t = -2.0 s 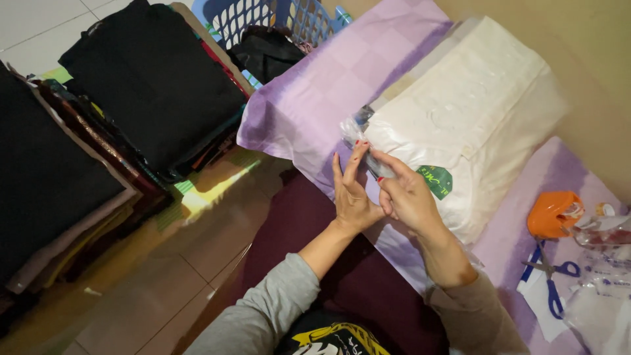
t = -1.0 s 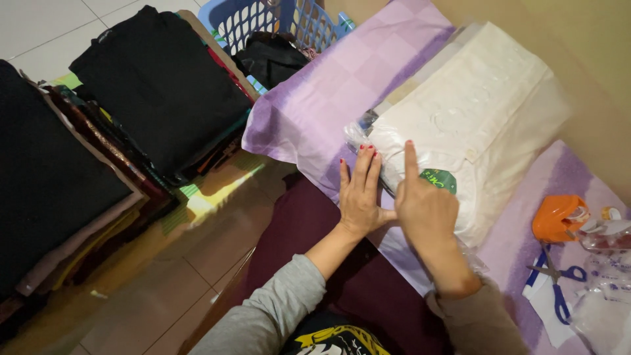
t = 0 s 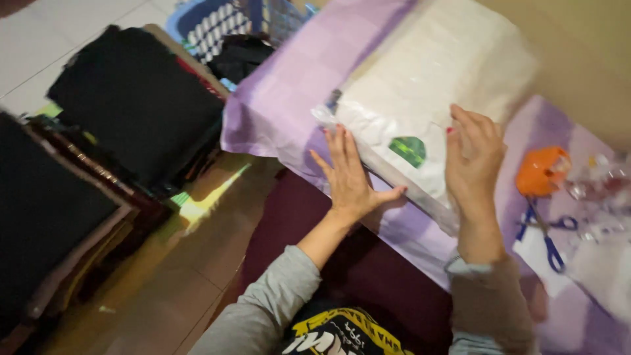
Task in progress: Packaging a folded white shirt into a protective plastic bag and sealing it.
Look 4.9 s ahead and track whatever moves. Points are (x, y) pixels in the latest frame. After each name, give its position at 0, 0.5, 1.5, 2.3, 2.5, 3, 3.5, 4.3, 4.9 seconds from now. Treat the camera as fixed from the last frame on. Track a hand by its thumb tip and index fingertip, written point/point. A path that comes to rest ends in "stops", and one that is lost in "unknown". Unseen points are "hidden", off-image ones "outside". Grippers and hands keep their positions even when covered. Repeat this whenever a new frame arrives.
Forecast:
left hand: (405, 189)/(349, 131) (413, 188)/(362, 144) (422, 204)/(376, 159) stops
right hand: (450, 133)/(453, 106) (559, 213)/(577, 204) (534, 184)/(550, 179) (554, 193)/(567, 196) (546, 187)/(566, 178) (564, 183)/(569, 179) (536, 197)/(546, 193) (531, 194)/(539, 200) (528, 189)/(543, 197)

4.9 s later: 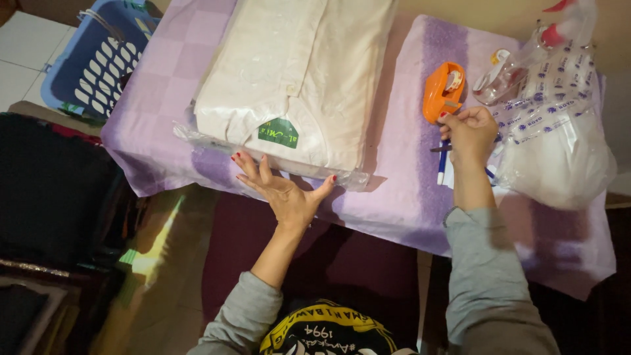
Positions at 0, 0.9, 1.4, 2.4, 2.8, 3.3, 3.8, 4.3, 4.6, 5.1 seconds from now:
folded white shirt in clear plastic bag: (295, 74) (287, 76) (290, 72) (288, 75) (291, 77) (306, 79) (312, 71) stops
clear plastic ruler: (280, 162) (275, 160) (275, 159) (270, 162) (280, 161) (292, 161) (302, 161) (309, 164) stops
left hand: (336, 175)/(265, 154) (336, 172)/(263, 155) (336, 171)/(264, 154) (332, 171)/(259, 155) (334, 174)/(260, 155) (344, 171)/(326, 133) (366, 164)/(363, 170) (366, 163)/(358, 164) (365, 168)/(358, 172) (367, 167)/(357, 169)
right hand: (443, 112)/(459, 114) (331, 168)/(319, 145) (319, 166)/(307, 152) (322, 160)/(327, 131) (370, 144)/(360, 129) (381, 186)/(384, 176) (382, 184)/(385, 178) (387, 186)/(390, 180) stops

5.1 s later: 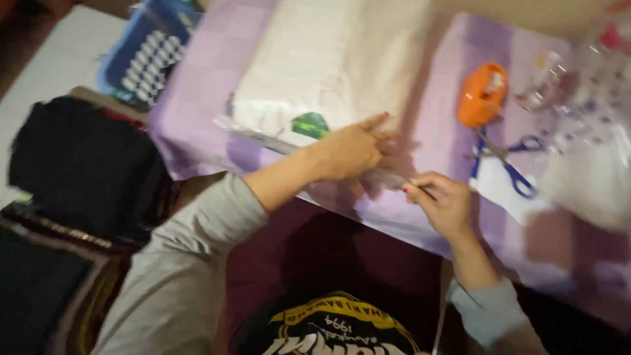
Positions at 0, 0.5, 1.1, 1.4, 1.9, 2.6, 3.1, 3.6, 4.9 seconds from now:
folded white shirt in clear plastic bag: (333, 71) (328, 69) (333, 68) (331, 68) (327, 65) (320, 64) (340, 70) (339, 73) (348, 78)
clear plastic ruler: (325, 160) (319, 162) (324, 163) (367, 174) (459, 196) (538, 134) (518, 135) stops
left hand: (381, 165)/(371, 167) (221, 128)/(225, 116) (218, 121)/(216, 129) (216, 119)/(215, 128) (215, 118)/(212, 129) (192, 109)/(192, 116) (339, 148)/(335, 120) (351, 181)/(383, 159) (375, 171)/(389, 172)
right hand: (404, 188)/(407, 182) (405, 185)/(407, 182) (413, 187)/(415, 186) (448, 196)/(449, 191) (554, 229)/(551, 223) (573, 211)/(555, 209) (518, 185)/(529, 180) (376, 190)/(386, 184) (395, 202)/(413, 181)

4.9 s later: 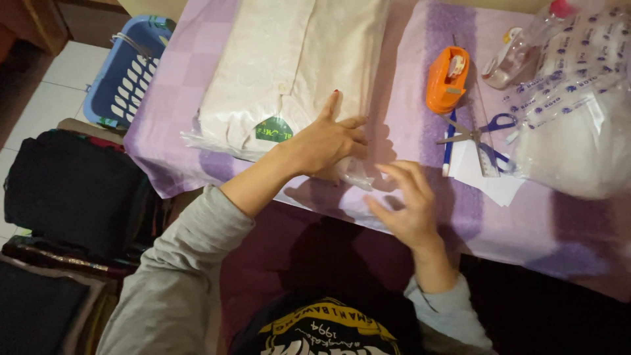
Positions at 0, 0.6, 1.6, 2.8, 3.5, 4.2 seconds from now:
folded white shirt in clear plastic bag: (293, 77) (297, 74) (298, 69) (284, 62) (274, 69) (272, 74)
left hand: (345, 165)/(359, 164) (343, 172)/(356, 164) (327, 176)/(313, 176) (292, 161)/(279, 167) (272, 163)/(260, 168) (246, 186)/(282, 166)
right hand: (365, 193)/(378, 170) (351, 188)/(361, 173) (329, 178)/(333, 173) (298, 158)/(300, 157) (288, 162)/(290, 161) (287, 159)/(292, 159)

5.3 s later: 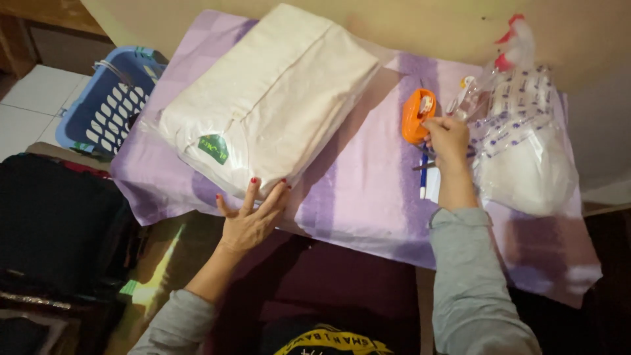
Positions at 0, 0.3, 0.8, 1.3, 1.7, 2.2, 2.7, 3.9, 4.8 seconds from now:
left hand: (277, 211)/(290, 193) (278, 211)/(291, 194) (278, 211)/(292, 193) (277, 210)/(293, 192) (272, 204)/(294, 185) (277, 203)/(291, 185) (280, 201)/(293, 184) (278, 201)/(295, 187) (224, 153)/(187, 158)
right hand: (424, 121)/(427, 118) (423, 124)/(427, 118) (426, 128)/(427, 129) (425, 130)/(428, 130) (378, 141)/(380, 144) (290, 184)/(293, 178) (288, 176)/(299, 177) (305, 161)/(316, 157) (332, 67)/(354, 22)

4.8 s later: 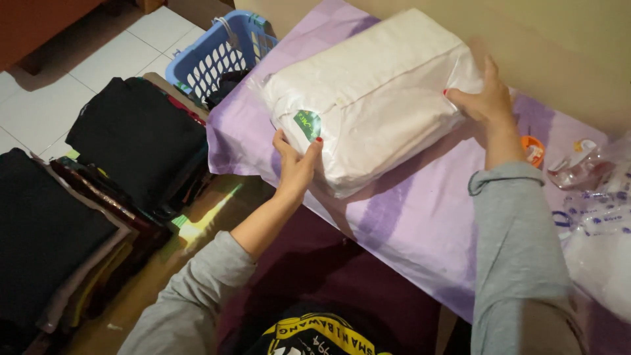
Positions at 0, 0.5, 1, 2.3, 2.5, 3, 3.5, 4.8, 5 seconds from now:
left hand: (317, 140)/(280, 131) (277, 90)/(288, 74) (358, 112)/(391, 73) (382, 219)/(380, 211) (388, 216)/(381, 211) (403, 212)/(389, 205) (410, 196)/(435, 181) (399, 199)/(396, 188) (397, 211)/(409, 207)
right hand: (448, 93)/(490, 55) (452, 154)/(471, 133) (406, 225)/(442, 209) (377, 217)/(388, 219) (380, 218)/(390, 222) (395, 211)/(397, 207) (392, 200)/(391, 199) stops

